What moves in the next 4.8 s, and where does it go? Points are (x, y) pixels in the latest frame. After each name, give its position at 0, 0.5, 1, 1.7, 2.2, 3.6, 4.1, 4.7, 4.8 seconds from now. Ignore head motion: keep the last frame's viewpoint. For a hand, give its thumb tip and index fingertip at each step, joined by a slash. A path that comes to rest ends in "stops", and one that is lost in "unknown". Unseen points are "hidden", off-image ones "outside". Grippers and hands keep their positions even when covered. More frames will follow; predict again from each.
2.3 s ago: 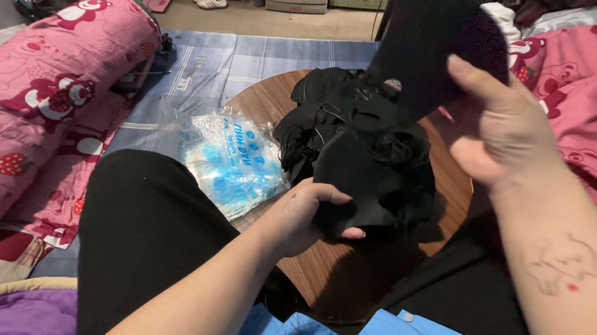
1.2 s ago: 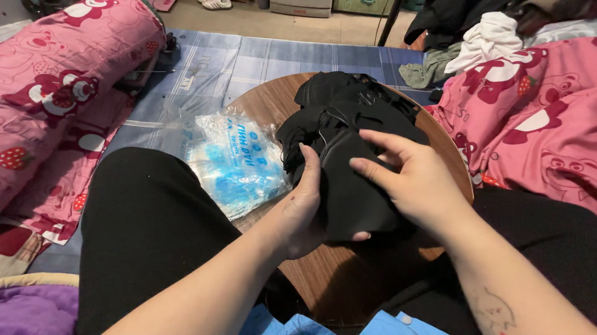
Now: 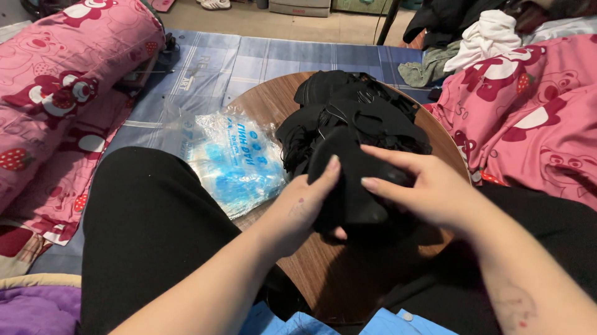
stack of black face masks: (351, 189) (344, 177) (363, 197) (354, 188) (351, 185) (348, 183) (349, 184) (365, 191) (367, 198)
black face mask: (350, 181) (343, 173) (363, 195) (354, 186) hidden hidden hidden hidden hidden
black face mask: hidden (374, 120) (374, 120) (368, 115) (401, 66) (350, 176) (349, 177) hidden hidden
left hand: (341, 156)/(356, 191) (321, 151)/(348, 170) (359, 179)/(361, 194) (348, 167)/(350, 180) (336, 162)/(360, 176) (351, 159)/(357, 178) (344, 166)/(352, 187) (359, 189)/(352, 207) (363, 195)/(359, 209)
right hand: (366, 185)/(360, 147) (395, 176)/(386, 171) (398, 126)/(408, 115) (396, 123)/(387, 110) (400, 61)/(409, 51) (350, 168)/(353, 134) (431, 176)/(387, 139) (375, 167)/(375, 122) (370, 166)/(366, 123)

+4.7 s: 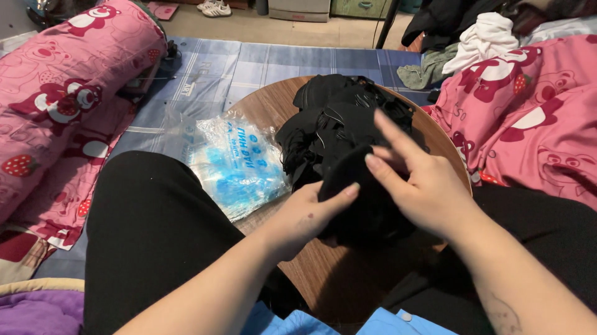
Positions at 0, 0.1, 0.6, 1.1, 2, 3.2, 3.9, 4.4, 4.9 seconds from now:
stack of black face masks: (362, 191) (364, 197) (362, 192) (376, 175) (382, 174) (419, 169) (411, 169) (414, 166) (373, 196)
clear plastic bag with blue print: (235, 161) (235, 161) (235, 161) (235, 161) (284, 112) (352, 154) (342, 154) (345, 133) (335, 132)
left hand: (356, 189)/(350, 206) (360, 194)/(356, 208) (355, 187)/(349, 209) (251, 168)/(262, 175) (288, 141)/(299, 144) (318, 187)/(341, 159) (310, 153)/(324, 153) (279, 129)/(299, 126) (330, 169)/(333, 145)
right hand: (371, 167)/(371, 123) (366, 166)/(361, 124) (363, 180)/(358, 155) (392, 156)/(388, 156) (402, 150)/(391, 159) (442, 147)/(440, 157) (436, 149)/(424, 140) (437, 148)/(429, 149) (385, 191)/(377, 166)

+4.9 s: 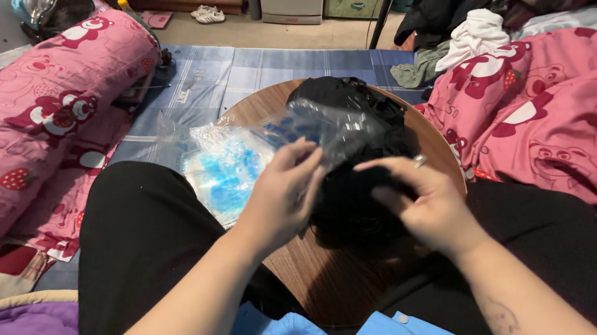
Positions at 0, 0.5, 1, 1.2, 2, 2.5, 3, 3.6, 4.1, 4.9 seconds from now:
stack of black face masks: (364, 197) (351, 201) (347, 198) (348, 208) (357, 170) (351, 148) (356, 153) (360, 200) (358, 198) (378, 166)
clear plastic bag with blue print: (322, 135) (321, 143) (324, 142) (327, 140) (332, 148) (347, 149) (356, 154) (369, 194) (362, 189) (375, 159)
left hand: (319, 172)/(322, 148) (327, 181)/(338, 162) (329, 179)/(337, 151) (335, 183)/(346, 152) (350, 190)/(359, 166) (409, 223)/(421, 201) (427, 250)/(443, 228) (320, 164)/(321, 187) (325, 170)/(327, 188) (321, 162)/(339, 180)
right hand: (376, 191)/(367, 167) (360, 205)/(348, 197) (348, 202)/(347, 193) (352, 193)/(344, 192) (366, 175)/(362, 163) (393, 158)/(368, 169) (375, 159)/(374, 157) (373, 184)/(367, 163) (412, 148)/(393, 164) (416, 156)/(414, 137)

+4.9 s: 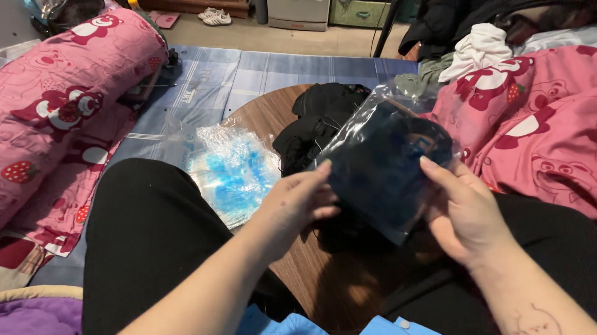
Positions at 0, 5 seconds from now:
left hand: (329, 166)/(346, 185) (339, 226)/(334, 234)
right hand: (422, 164)/(420, 145) (564, 163)/(556, 155)

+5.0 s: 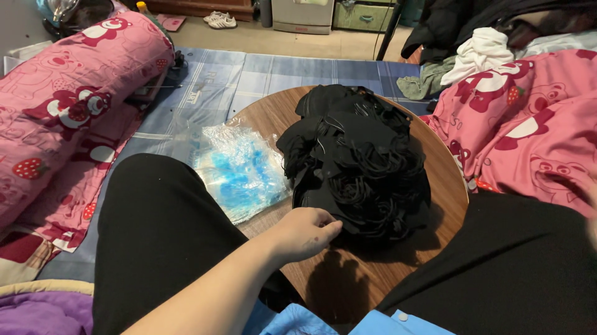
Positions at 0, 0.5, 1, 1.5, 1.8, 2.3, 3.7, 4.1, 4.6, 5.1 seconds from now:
black face mask: hidden hidden hidden (354, 133) (354, 133) (351, 128) (349, 102) (343, 192) (334, 175) (332, 175)
left hand: (340, 223)/(335, 232) (338, 219)/(334, 227) (340, 220)/(334, 228) (342, 222)/(335, 229) (354, 234)/(348, 238) (357, 231)/(353, 232) (318, 165)/(341, 179) (335, 171)/(347, 185) (332, 165)/(339, 169) (330, 165)/(335, 171)
right hand: (561, 165)/(553, 157) (390, 174)/(404, 145) (392, 185)/(398, 159) (397, 156)/(399, 137) (361, 149)/(369, 124) (352, 136)/(370, 130) (361, 71)/(357, 75) (337, 156)/(336, 147) (293, 235)/(253, 168) unknown

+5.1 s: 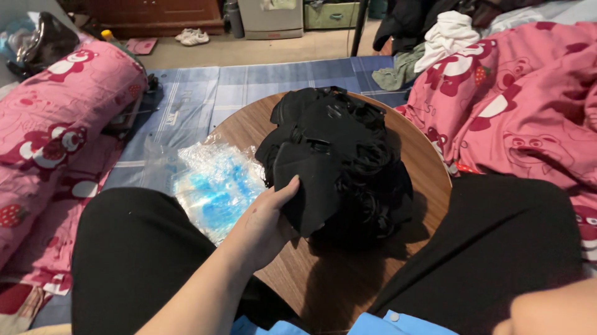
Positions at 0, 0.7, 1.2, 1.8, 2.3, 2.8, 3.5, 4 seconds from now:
black face mask: (308, 186) (315, 189) (290, 183) (257, 161) (258, 161) (256, 164) hidden hidden
black face mask: (334, 127) (334, 127) (334, 127) (334, 127) (326, 138) (383, 106) (312, 184) (315, 189)
left hand: (301, 178)/(311, 181) (307, 183)/(313, 199) (280, 169)/(293, 176) (245, 157)/(259, 151) (252, 157)/(264, 154) (248, 159)/(265, 160) (304, 185)/(323, 188) (274, 165)/(324, 177)

